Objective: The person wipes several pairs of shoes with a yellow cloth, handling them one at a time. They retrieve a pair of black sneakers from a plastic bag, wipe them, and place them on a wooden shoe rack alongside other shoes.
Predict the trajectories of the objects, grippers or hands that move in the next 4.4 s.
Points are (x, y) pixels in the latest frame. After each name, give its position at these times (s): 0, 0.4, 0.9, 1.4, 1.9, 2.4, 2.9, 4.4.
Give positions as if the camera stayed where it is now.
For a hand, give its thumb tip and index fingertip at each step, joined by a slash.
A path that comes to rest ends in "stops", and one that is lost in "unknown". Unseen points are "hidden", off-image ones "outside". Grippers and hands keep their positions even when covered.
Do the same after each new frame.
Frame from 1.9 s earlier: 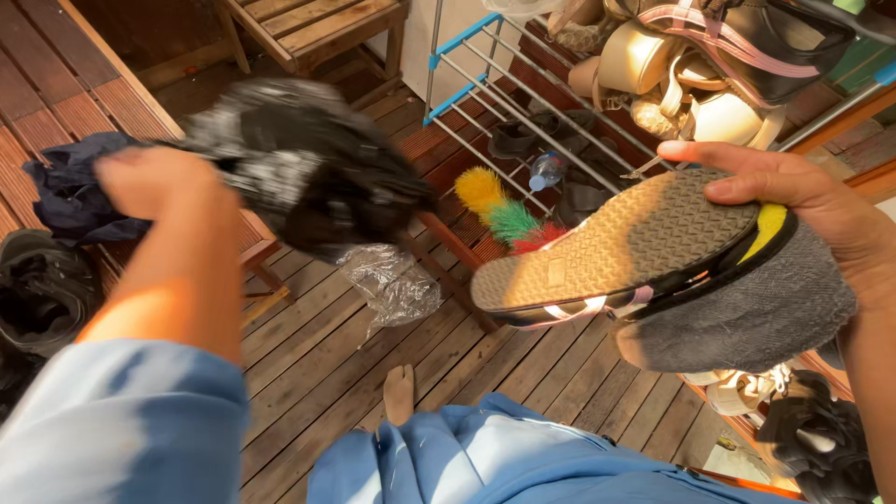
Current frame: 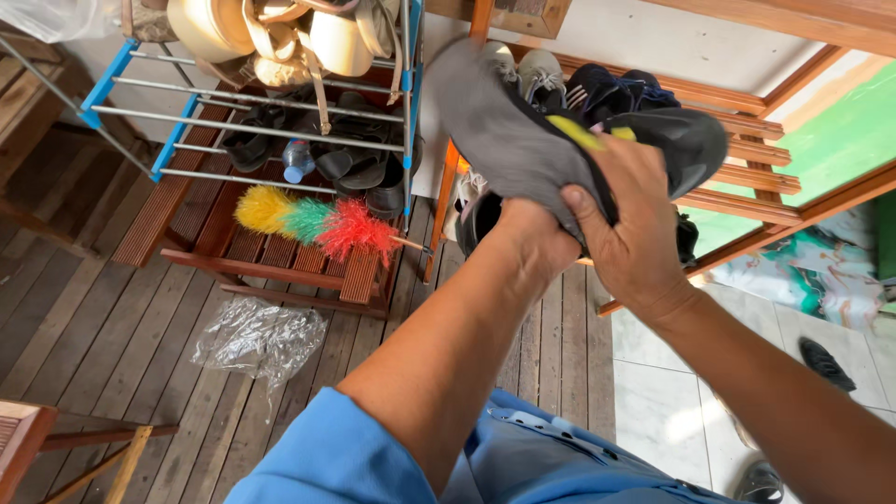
black sneaker with pink stripes: (616, 165) (532, 182) (522, 170) (511, 166) (500, 188) (539, 175) (573, 164) (716, 82)
yellow and grey cloth: (518, 133) (738, 210) (681, 261) (672, 233) (657, 224) (532, 176) (695, 132) (740, 224)
left hand: (554, 139)/(588, 142) (528, 147)/(553, 152) (558, 208)/(570, 191) (556, 169)/(562, 169) (538, 187)/(546, 189) (605, 222)/(600, 183) (655, 191)/(632, 190) (667, 67)/(695, 58)
right hand: (621, 171)/(632, 133) (724, 164)/(741, 128) (685, 224)/(670, 199) (686, 206)/(678, 169) (661, 221)/(669, 194) (576, 195)/(561, 152) (748, 210)/(746, 167) (784, 205)/(760, 186)

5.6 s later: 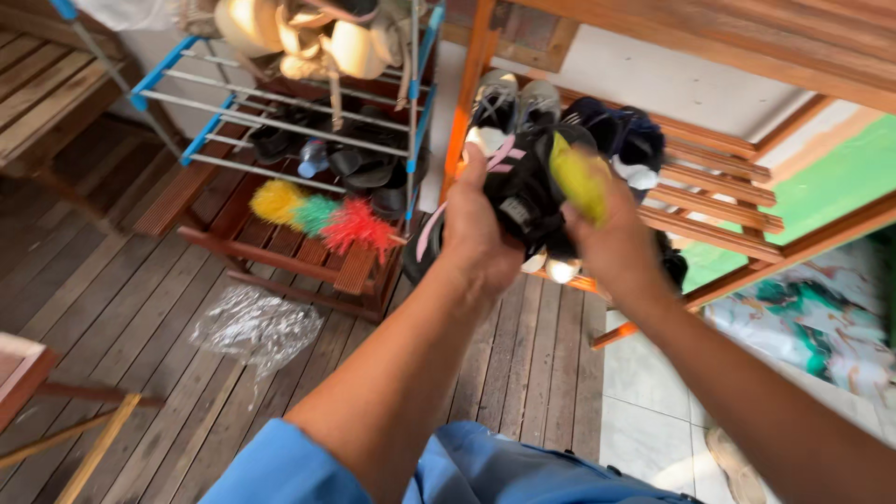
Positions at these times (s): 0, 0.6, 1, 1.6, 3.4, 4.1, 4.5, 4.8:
black sneaker with pink stripes: (507, 189) (452, 202) (515, 267) (464, 255) (656, 194) (632, 175) (577, 204) (539, 213)
yellow and grey cloth: (577, 179) (601, 328) (579, 224) (635, 311) outside (760, 144) (716, 189) (640, 205)
left hand: (466, 136)/(527, 141) (517, 202)/(506, 207) (549, 256)/(549, 248) (521, 268)/(518, 272) (677, 253)/(653, 246) (609, 258)/(620, 244) (563, 252)/(570, 252) (557, 244)/(564, 244)
right hand: (584, 210)/(587, 144) (602, 304)/(586, 270) (612, 285)/(610, 228) (636, 279)/(635, 252) outside (710, 186)/(743, 191) (683, 190)/(702, 214) (641, 253)/(650, 214)

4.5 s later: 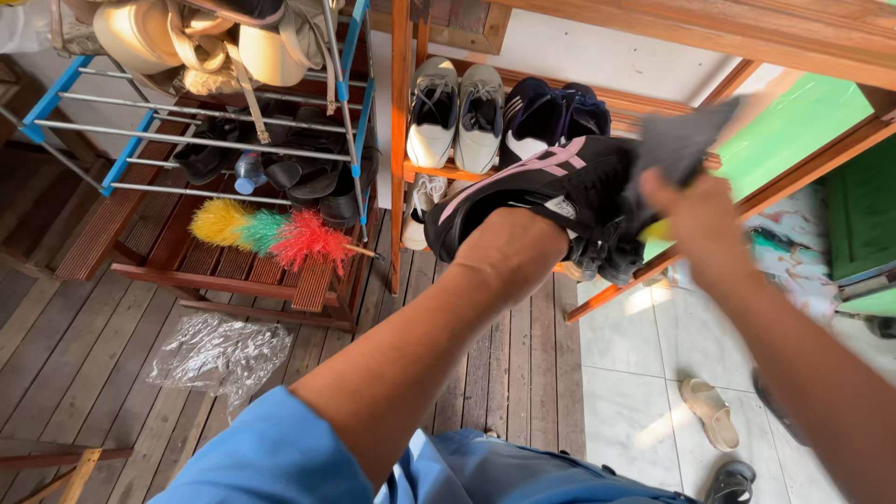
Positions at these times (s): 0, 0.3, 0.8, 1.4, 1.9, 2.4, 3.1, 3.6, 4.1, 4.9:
black sneaker with pink stripes: (539, 189) (501, 203) (507, 198) (499, 193) (521, 193) (538, 212) (532, 100) (493, 128) (444, 146) (440, 209)
yellow and grey cloth: (679, 157) (604, 183) (610, 221) (633, 208) (578, 142) (531, 179) (552, 221) (532, 284) (584, 262) (545, 173)
left hand: (531, 242)/(539, 240) (524, 234)/(531, 232) (530, 228)/(534, 226) (531, 224)/(544, 199) (560, 207)/(571, 178) (577, 201)/(587, 170) (524, 155)/(536, 145) (439, 88)/(467, 92) (502, 146)/(500, 156) (449, 244)/(465, 228)
right hand: (645, 162)/(667, 184) (610, 234)/(615, 192) (617, 254)/(613, 212) (656, 249)/(640, 214) (640, 218)/(604, 173) (638, 209)/(596, 171) (591, 298)/(563, 255) (598, 300)/(563, 239) (600, 300)/(602, 237) (531, 208)/(540, 154)

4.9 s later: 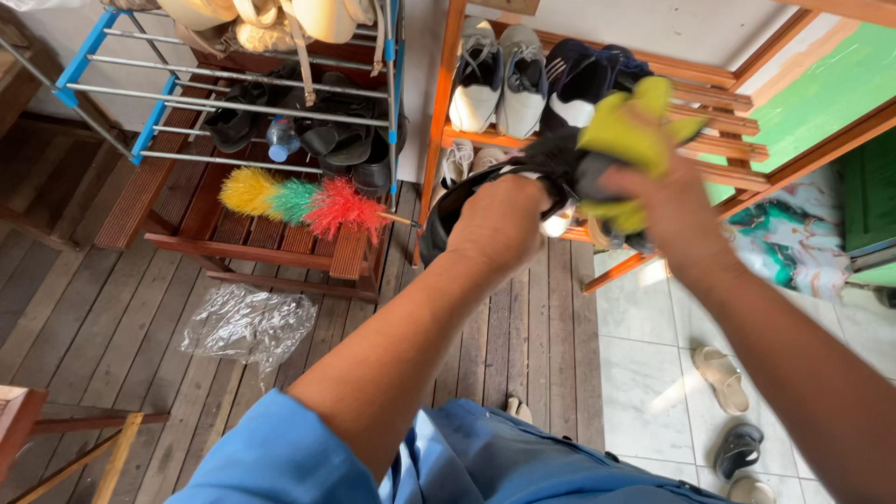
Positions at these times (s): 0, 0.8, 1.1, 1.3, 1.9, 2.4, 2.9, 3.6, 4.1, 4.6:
black sneaker with pink stripes: (515, 189) (452, 210) (467, 214) (470, 197) (477, 194) (467, 205) (472, 218) (433, 125) (506, 154) (522, 175)
yellow and grey cloth: (630, 154) (589, 245) (620, 117) (578, 250) (598, 285) (567, 131) (646, 166) (572, 306) (651, 144) (648, 167)
left hand: (525, 225)/(539, 210) (466, 237)/(469, 238) (474, 255)/(472, 253) (481, 237)/(480, 232) (489, 221)/(498, 224) (490, 236)/(495, 235) (465, 192)/(462, 178) (380, 110)/(412, 107) (521, 194)/(521, 188) (532, 213)/(538, 206)
right hand: (614, 191)/(624, 134) (582, 286)/(580, 258) (637, 194)/(646, 135) (585, 291)/(579, 258) (599, 287)/(615, 261) (571, 235)/(592, 168) (661, 168)/(673, 142) (589, 292)/(580, 283) (626, 131)/(652, 79) (633, 161)/(635, 106)

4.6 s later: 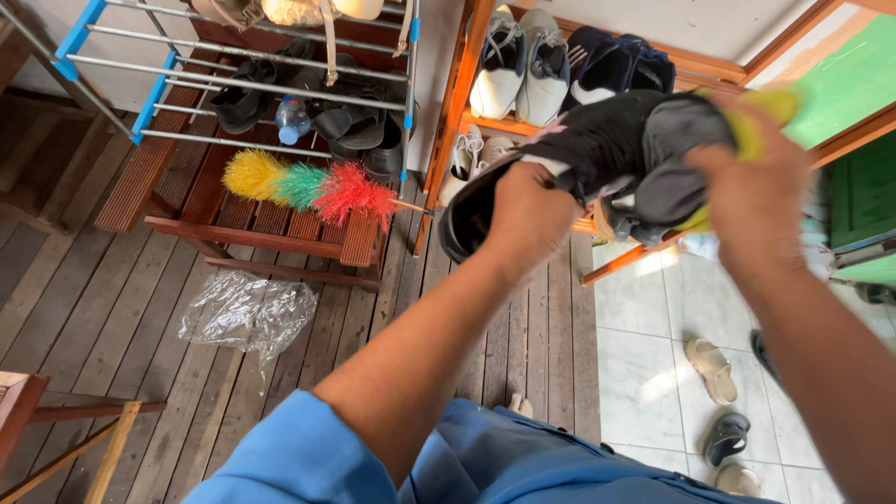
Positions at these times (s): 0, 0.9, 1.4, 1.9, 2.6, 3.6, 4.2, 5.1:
black sneaker with pink stripes: (560, 165) (632, 187) (626, 221) (598, 237) (615, 241) (698, 211) (654, 187) (646, 182)
yellow and grey cloth: (700, 157) (848, 167) (775, 223) (746, 258) (679, 211) (730, 105) (709, 157) (702, 138)
left hand: (570, 203)/(575, 196) (656, 217)/(667, 202) (653, 245)/(644, 230) (614, 237)/(607, 231) (658, 260)/(662, 248) (718, 279)/(715, 279) (694, 255)/(691, 258) (689, 245)/(689, 248)
right hand: (685, 150)/(689, 95) (832, 185)/(830, 122) (768, 237)/(763, 191) (751, 254)/(737, 208) (734, 259)/(719, 206) (768, 192)/(756, 147) (743, 213)/(721, 173) (753, 220)/(724, 177)

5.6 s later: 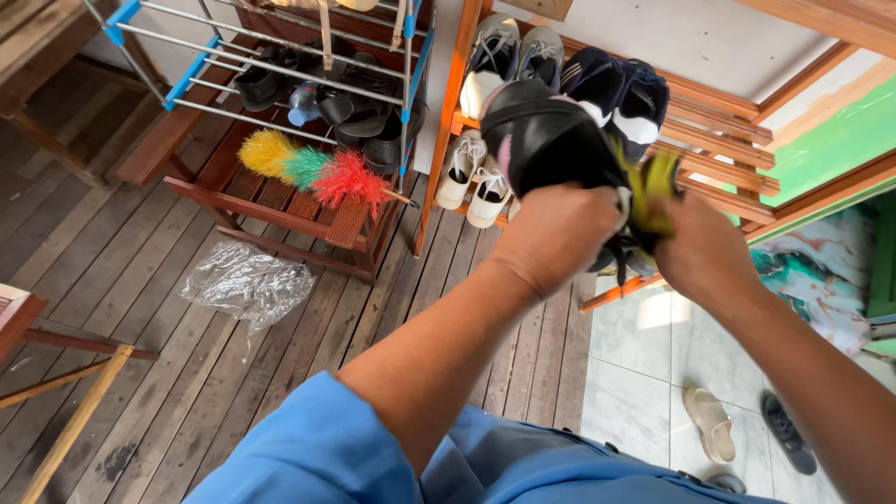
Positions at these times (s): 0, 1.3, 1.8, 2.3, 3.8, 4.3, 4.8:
black sneaker with pink stripes: (557, 161) (574, 140) (549, 117) (582, 109) (606, 188) (594, 313) (626, 228)
yellow and grey cloth: (647, 196) (721, 120) (690, 171) (700, 198) (773, 163) (666, 242) (674, 291)
left hand: (595, 218)/(600, 221) (560, 140)/(555, 146) (498, 60)/(538, 61) (529, 63)/(554, 71) (595, 229)/(599, 228) (655, 282)/(641, 291) (656, 253)/(674, 208)
right hand: (659, 243)/(646, 208) (711, 157)/(728, 91) (649, 247)/(669, 184) (650, 265)/(677, 208) (727, 202)/(765, 166) (663, 266)/(637, 254) (696, 215)/(662, 208)

